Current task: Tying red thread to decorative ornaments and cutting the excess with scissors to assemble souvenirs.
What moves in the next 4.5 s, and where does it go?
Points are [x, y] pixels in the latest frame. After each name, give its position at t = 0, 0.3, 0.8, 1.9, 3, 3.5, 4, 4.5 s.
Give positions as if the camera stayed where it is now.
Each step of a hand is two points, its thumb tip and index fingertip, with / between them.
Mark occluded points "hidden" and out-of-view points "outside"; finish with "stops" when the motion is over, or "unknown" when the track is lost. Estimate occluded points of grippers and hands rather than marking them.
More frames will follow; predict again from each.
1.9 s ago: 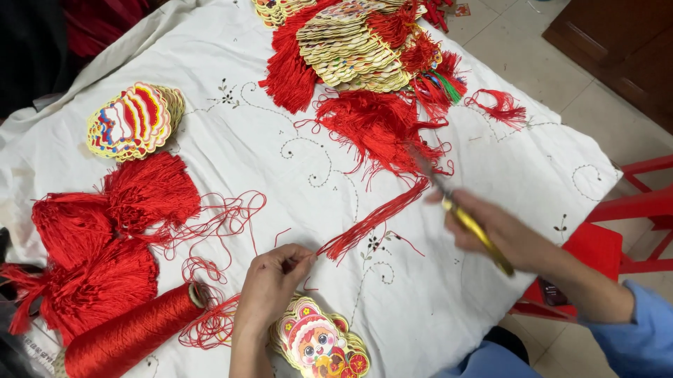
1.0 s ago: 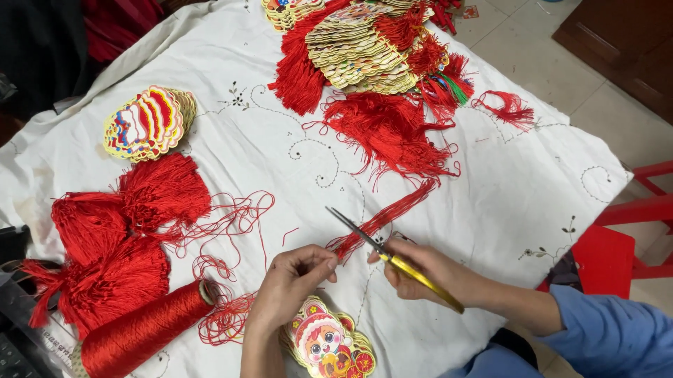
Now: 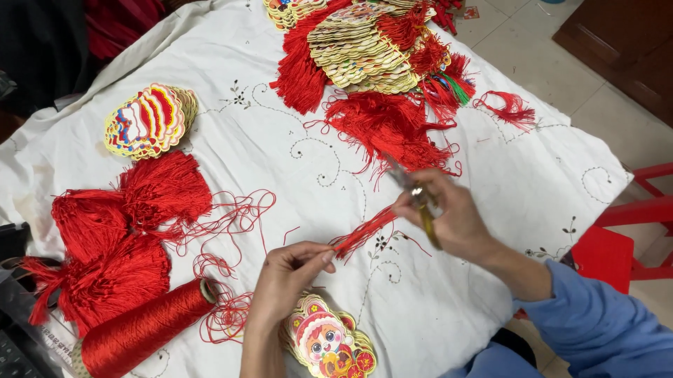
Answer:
gold-handled scissors: [417, 196] [448, 164] [473, 174] [403, 248] [437, 164] [441, 164] [440, 251] [386, 279]
length of red thread: [227, 313] [224, 314] [227, 312] [230, 310] [228, 296] [234, 293] stops
left hand: [330, 255]/[337, 251] [316, 259]/[320, 258] [324, 257]/[326, 264] [342, 256]/[348, 264] [319, 256]/[323, 254] [328, 255]/[332, 263] [331, 255]/[334, 263] [343, 254]/[343, 267]
right hand: [396, 214]/[402, 186] [434, 181]/[442, 159] [454, 196]/[447, 172] [384, 276]/[381, 243] [424, 188]/[427, 161] [431, 177]/[438, 160] [452, 275]/[414, 258] [390, 278]/[377, 300]

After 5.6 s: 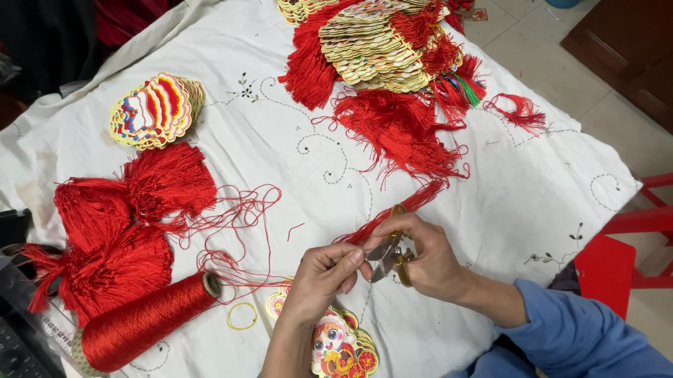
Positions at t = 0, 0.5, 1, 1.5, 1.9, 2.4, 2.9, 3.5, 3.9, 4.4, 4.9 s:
gold-handled scissors: [393, 256] [468, 166] [455, 163] [431, 282] [393, 282] [409, 246] [378, 234] [450, 161] [464, 156] [466, 160] [415, 220]
length of red thread: [247, 279] [243, 276] [246, 270] [250, 270] [260, 275] [263, 278] [271, 278] [342, 224] [349, 228] [310, 262] [381, 249]
left hand: [362, 253]/[372, 260] [336, 248]/[342, 250] [338, 251]/[343, 261] [340, 251]/[344, 261] [354, 255]/[352, 267] [352, 250]/[362, 257] [352, 245]/[368, 247] [313, 249]/[315, 245] [319, 251]/[324, 253] [310, 246]/[316, 255] [381, 266]/[377, 233]
right hand: [370, 261]/[379, 234] [447, 180]/[461, 159] [445, 176]/[454, 160] [449, 296]/[413, 290] [399, 293]/[384, 300] [390, 274]/[387, 242] [358, 247]/[369, 221] [422, 174]/[439, 147] [441, 176]/[454, 148] [448, 183]/[458, 153] [393, 236]/[397, 203]

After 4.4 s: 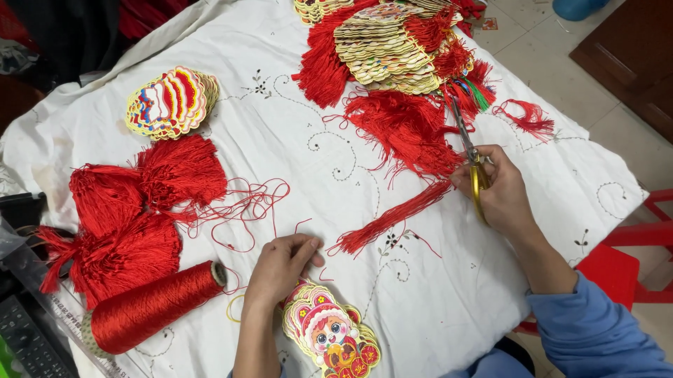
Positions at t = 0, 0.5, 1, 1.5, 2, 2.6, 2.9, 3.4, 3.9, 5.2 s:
gold-handled scissors: [473, 163] [423, 216] [441, 130] [401, 281] [363, 279] [429, 231] [561, 202] [427, 277] [418, 276] [418, 276]
length of red thread: [316, 257] [388, 244] [386, 200] [296, 219] [308, 218] [307, 212] [382, 183] hidden hidden hidden
long tangled red thread: [248, 202] [248, 202] [248, 202] [248, 202] [248, 202] [248, 202] [248, 202] [248, 205] [237, 208] [309, 167]
left hand: [316, 241]/[322, 251] [388, 260]/[384, 229] [345, 246]/[352, 252] [288, 219]/[296, 221] [317, 227]/[330, 223] [308, 223]/[320, 222] [384, 199]/[391, 200] [260, 228]/[258, 228] [147, 224]/[149, 218] [324, 215]/[307, 169]
right hand: [454, 185]/[465, 156] [401, 232]/[406, 199] [417, 155]/[429, 131] [425, 282]/[372, 291] [393, 269]/[334, 297] [467, 239]/[403, 244] [611, 227]/[515, 206] [455, 285]/[420, 263] [365, 245]/[355, 235] [301, 115]/[282, 101]

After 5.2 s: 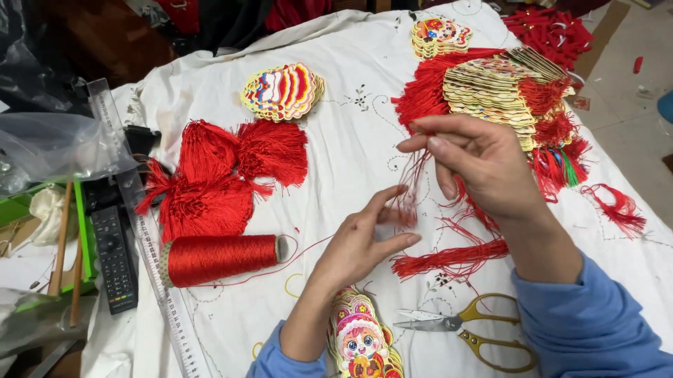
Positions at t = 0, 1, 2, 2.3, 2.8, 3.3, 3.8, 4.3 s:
long tangled red thread: [410, 189] [370, 178] [383, 212] [374, 187] [395, 192] [414, 223] [404, 203] [416, 200]
left hand: [412, 236]/[406, 190] [79, 236]/[82, 227] [339, 211]/[345, 204] [140, 207]/[140, 199] [321, 195]/[328, 193] [410, 232]/[411, 215] [240, 185]/[232, 167] [402, 210]/[404, 205]
right hand: [432, 143]/[417, 126] [527, 132]/[520, 124] [421, 229]/[404, 214] [500, 181]/[485, 182] [460, 200]/[449, 202] [428, 223]/[420, 225] [450, 196]/[443, 197] [430, 208]/[416, 193]

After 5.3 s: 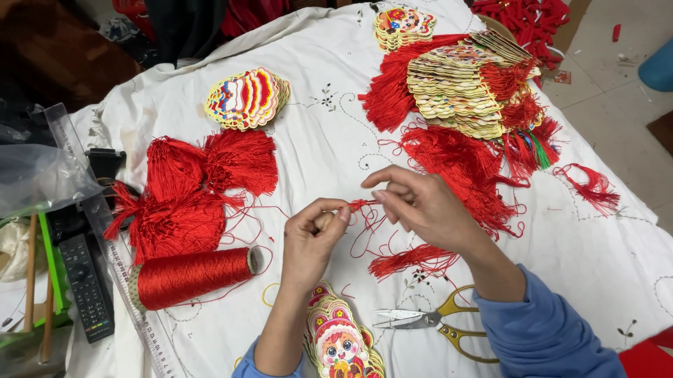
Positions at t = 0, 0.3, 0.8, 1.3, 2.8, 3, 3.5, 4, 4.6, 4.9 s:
long tangled red thread: [361, 208] [359, 209] [367, 216] [358, 214] [358, 211] [352, 206] [355, 195] [373, 228] [354, 199] [341, 171]
left hand: [348, 213]/[351, 208] [353, 216]/[356, 212] [360, 219]/[358, 209] [347, 216]/[347, 210] [324, 205]/[331, 214] [317, 200]/[327, 217] [300, 196]/[309, 212] [361, 234]/[359, 240] [284, 198]/[296, 223] [236, 190]/[255, 200]
right hand: [380, 195]/[367, 187] [369, 207]/[358, 197] [374, 211]/[363, 191] [377, 204]/[365, 193] [399, 182]/[393, 189] [419, 157]/[408, 164] [454, 137]/[459, 102] [393, 183]/[390, 188] [417, 193]/[414, 197] [498, 118]/[479, 108]

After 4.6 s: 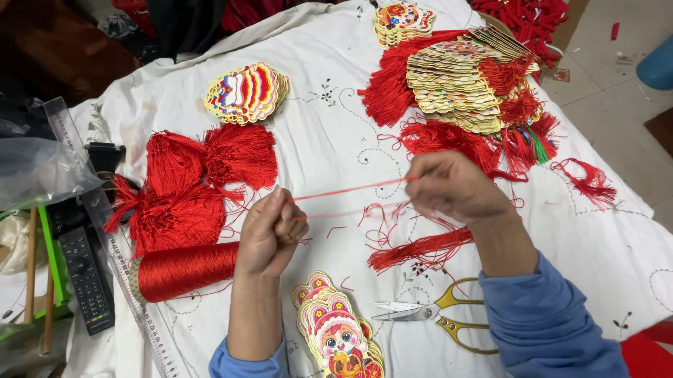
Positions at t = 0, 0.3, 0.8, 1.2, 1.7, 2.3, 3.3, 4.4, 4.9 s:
long tangled red thread: [352, 191] [339, 164] [328, 170] [317, 185] [373, 209] [359, 182] [346, 165] [321, 196] [357, 222]
left hand: [283, 191]/[294, 216] [234, 183]/[254, 193] [100, 209]/[134, 213] [27, 263]/[45, 271] [393, 230]/[377, 190] [323, 196]/[333, 192] [252, 182]/[264, 186] [132, 207]/[144, 210] [346, 226]/[352, 227]
right hand: [415, 186]/[412, 189] [495, 111]/[476, 101] [465, 132]/[463, 121] [501, 109]/[492, 107] [391, 203]/[378, 197] [421, 155]/[413, 148] [446, 141]/[442, 141] [478, 127]/[465, 125] [364, 226]/[351, 215]

